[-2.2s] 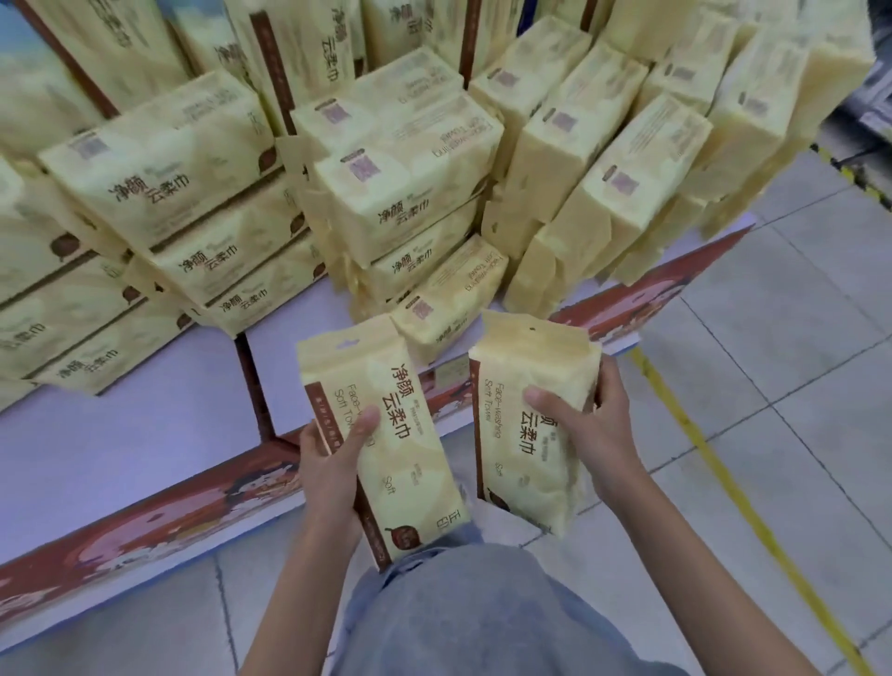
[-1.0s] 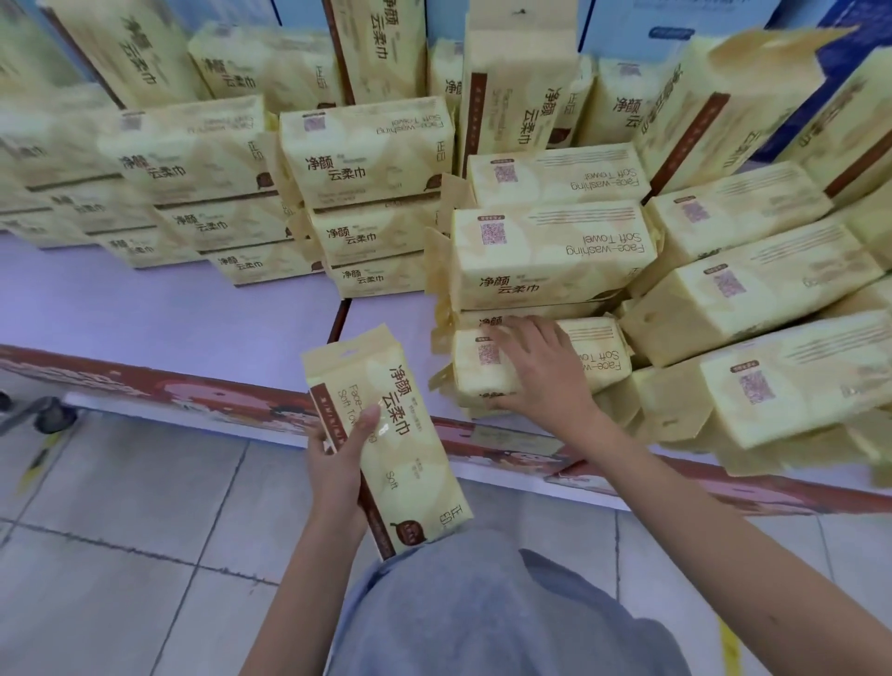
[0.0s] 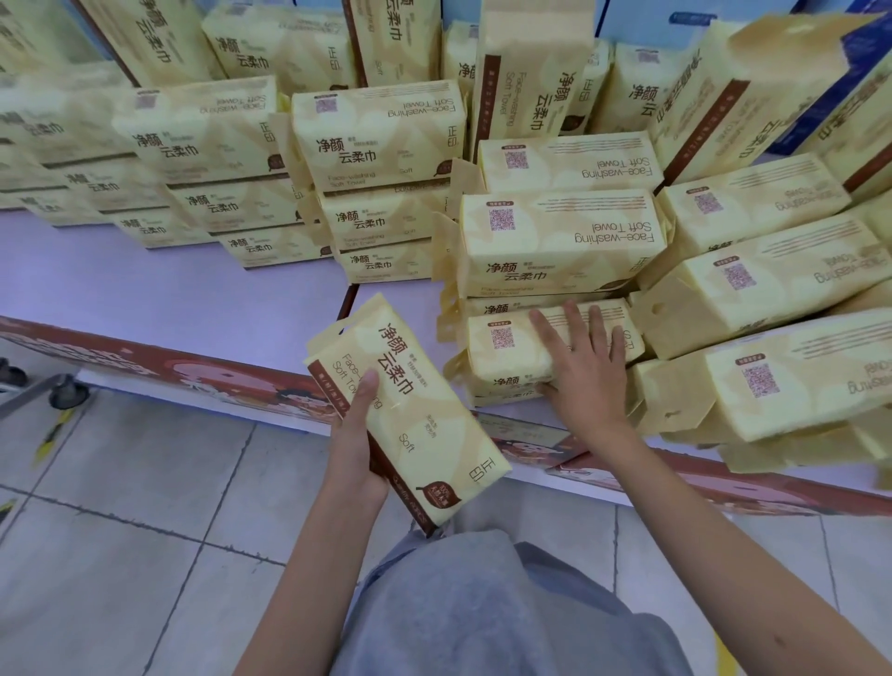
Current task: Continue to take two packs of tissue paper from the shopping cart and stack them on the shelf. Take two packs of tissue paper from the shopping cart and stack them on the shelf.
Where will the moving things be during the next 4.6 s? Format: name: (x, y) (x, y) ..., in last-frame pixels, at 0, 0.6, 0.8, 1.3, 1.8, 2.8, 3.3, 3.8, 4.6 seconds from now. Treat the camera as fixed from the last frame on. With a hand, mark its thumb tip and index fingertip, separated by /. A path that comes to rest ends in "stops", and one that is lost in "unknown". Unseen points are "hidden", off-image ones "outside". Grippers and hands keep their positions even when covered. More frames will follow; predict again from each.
yellow tissue pack: (549, 347) (541, 370) (538, 379) (538, 379) (538, 379) (538, 379) (538, 379) hidden hidden
yellow tissue pack: (408, 414) (481, 313) (520, 305) (537, 324) (561, 318) (546, 298) (546, 298) hidden hidden
left hand: (378, 376)/(385, 369) (461, 309)/(444, 289) (474, 311)/(450, 281) (479, 316)/(456, 303) (537, 318)/(478, 285) (435, 483)/(425, 455) outside/(356, 666) outside outside
right hand: (543, 387)/(538, 310) (597, 304)/(546, 318) (617, 294)/(599, 294) (624, 273)/(634, 275) (617, 290)/(651, 307) (522, 476)/(517, 457) (448, 577)/(443, 553) (204, 626)/(202, 602) outside

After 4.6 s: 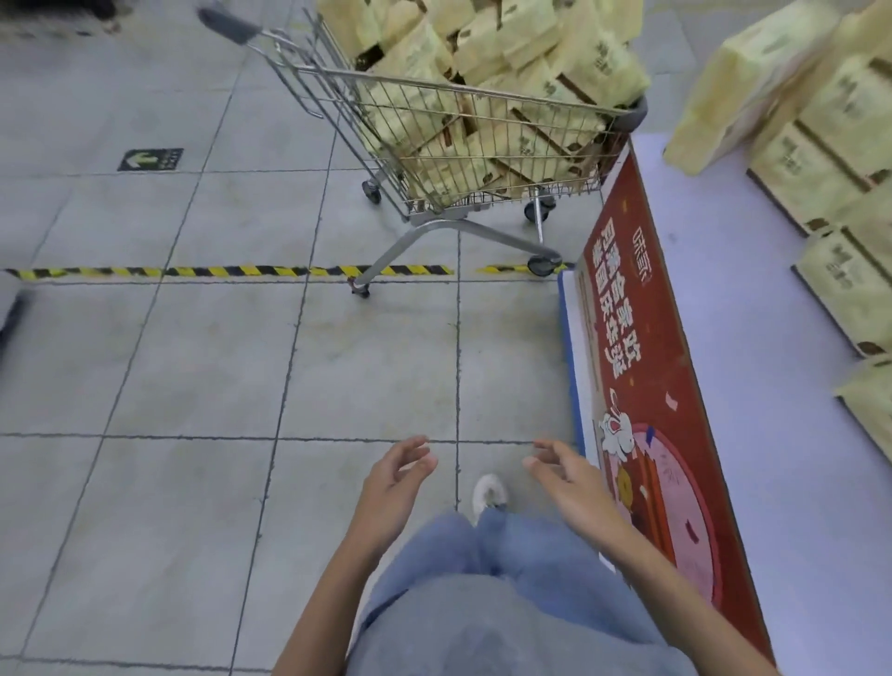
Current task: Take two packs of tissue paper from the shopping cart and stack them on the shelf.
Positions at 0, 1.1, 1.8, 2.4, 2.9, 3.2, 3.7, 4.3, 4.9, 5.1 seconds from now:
yellow tissue pack: (355, 24) (355, 24) (355, 24) (368, 27) (370, 36) (370, 35) outside (412, 38) (412, 52) (426, 59)
yellow tissue pack: hidden outside outside outside outside outside outside outside (482, 20) (474, 55)
left hand: (431, 453)/(432, 436) (373, 137)/(377, 142) outside outside outside outside outside outside outside/(401, 7) outside/(419, 11)
right hand: (528, 458)/(526, 441) (448, 171)/(449, 172) outside outside outside outside outside outside outside/(488, 28) (451, 18)/(478, 60)

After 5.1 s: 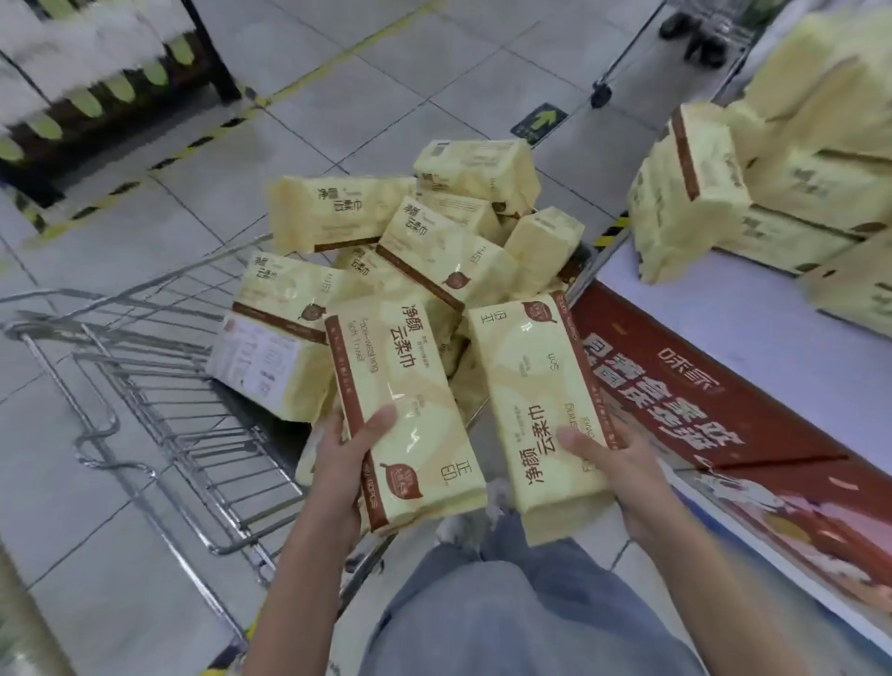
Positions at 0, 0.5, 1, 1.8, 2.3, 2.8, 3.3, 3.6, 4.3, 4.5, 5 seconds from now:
yellow tissue pack: (404, 411) (659, 517) outside outside outside outside outside outside outside outside outside
yellow tissue pack: (544, 411) (758, 651) outside outside outside outside outside outside outside outside outside
left hand: (397, 416)/(380, 390) (677, 536)/(633, 473) outside outside outside outside outside outside outside outside outside
right hand: (556, 442)/(558, 416) outside/(765, 667) outside outside outside outside outside outside outside outside outside

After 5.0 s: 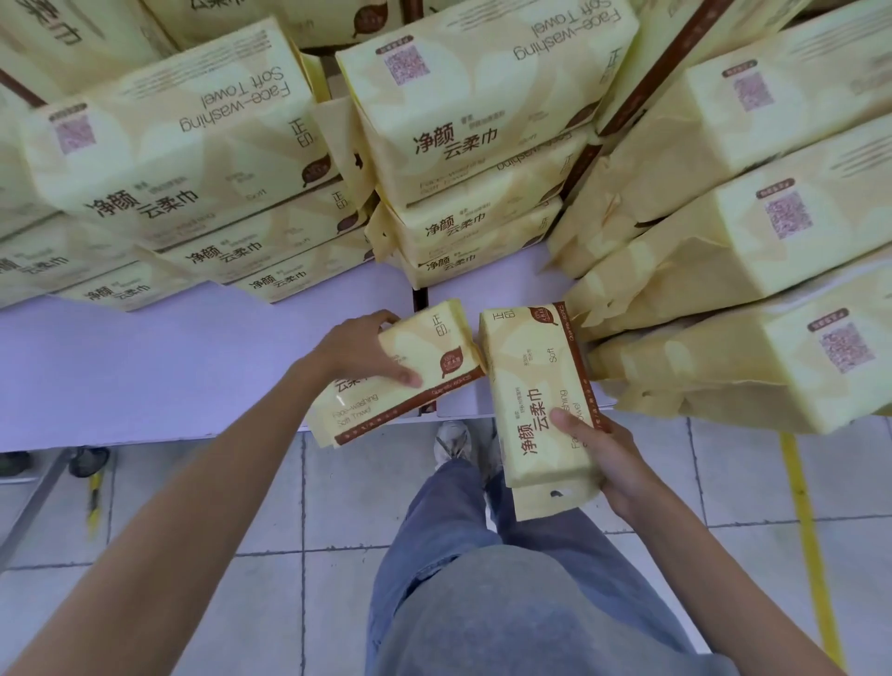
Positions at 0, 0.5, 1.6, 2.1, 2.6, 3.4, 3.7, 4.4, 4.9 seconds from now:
yellow tissue pack: (397, 372) (413, 325) (444, 307) (503, 278) (494, 329) stops
yellow tissue pack: (542, 407) (557, 415) (561, 415) (563, 394) (524, 333) (517, 246) (500, 252) (509, 252) (485, 232)
left hand: (422, 379)/(402, 326) (454, 354)/(408, 288) (426, 354)/(384, 293) (490, 322)/(442, 266) (465, 345)/(449, 325) (479, 321)/(456, 210) (483, 291)/(397, 225) (445, 291)/(448, 288) (449, 532)/(415, 510)
right hand: (550, 417)/(543, 408) (568, 425)/(562, 417) (588, 439)/(567, 435) (590, 423)/(569, 416) (556, 369)/(523, 358) (539, 239)/(527, 259) (525, 239)/(522, 260) (531, 261)/(515, 268) (505, 462)/(494, 437)

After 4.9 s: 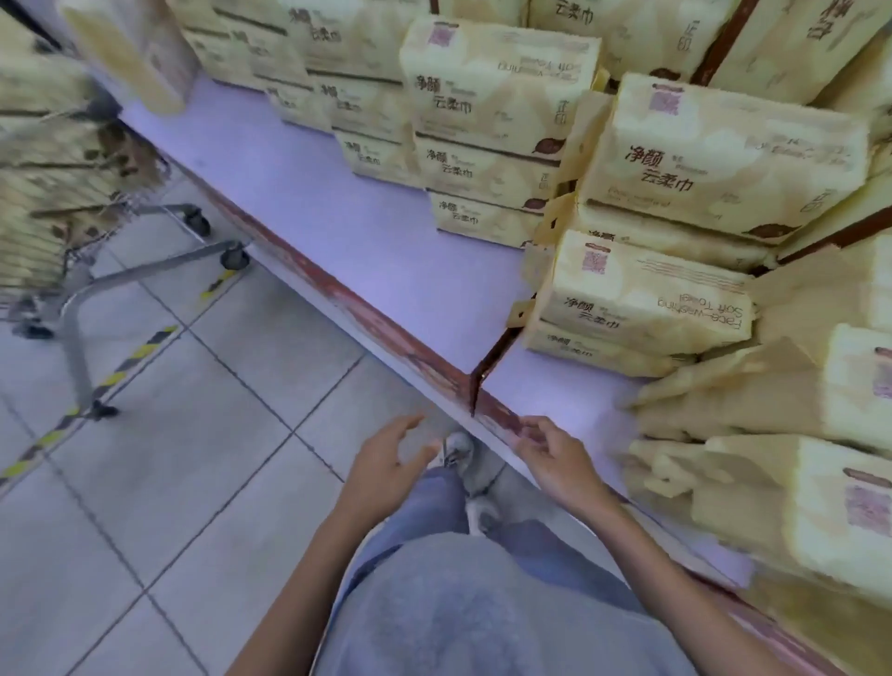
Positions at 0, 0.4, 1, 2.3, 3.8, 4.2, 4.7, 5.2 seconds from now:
left hand: (434, 440)/(423, 412) (302, 554)/(291, 532) (86, 492)/(89, 480) outside outside outside outside outside
right hand: (509, 437)/(514, 421) (397, 490)/(400, 455) (182, 423)/(194, 398) outside outside outside outside outside

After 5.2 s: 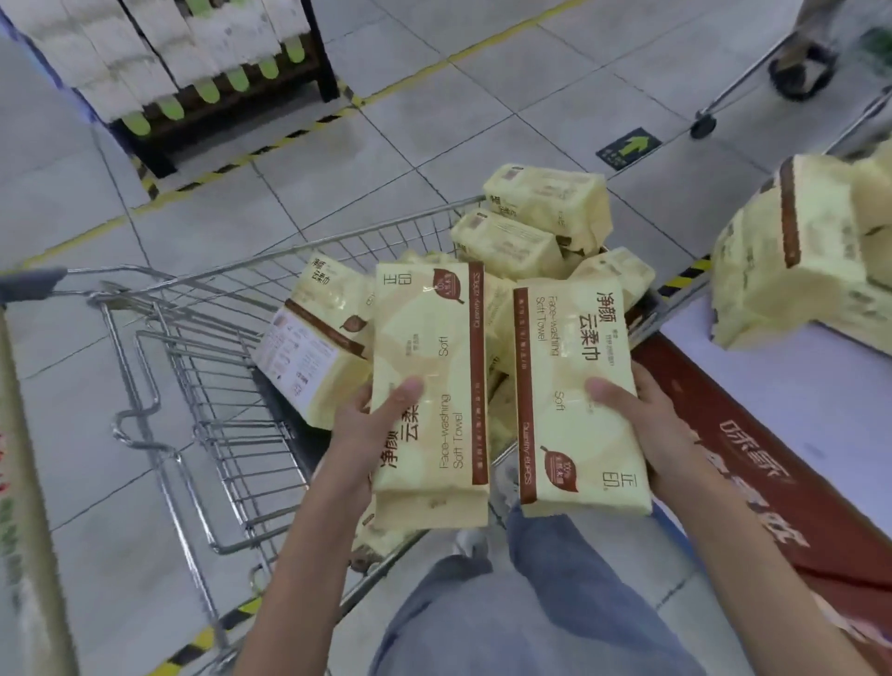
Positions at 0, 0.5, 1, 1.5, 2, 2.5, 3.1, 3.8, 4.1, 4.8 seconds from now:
yellow tissue pack: (431, 390) (658, 511) outside outside outside outside outside hidden hidden hidden
yellow tissue pack: (578, 394) (782, 656) outside outside outside outside hidden hidden hidden hidden
left hand: (424, 386)/(411, 381) (651, 500)/(610, 461) outside outside outside outside outside unknown
right hand: (586, 390)/(594, 356) (785, 658)/(799, 613) outside outside outside unknown

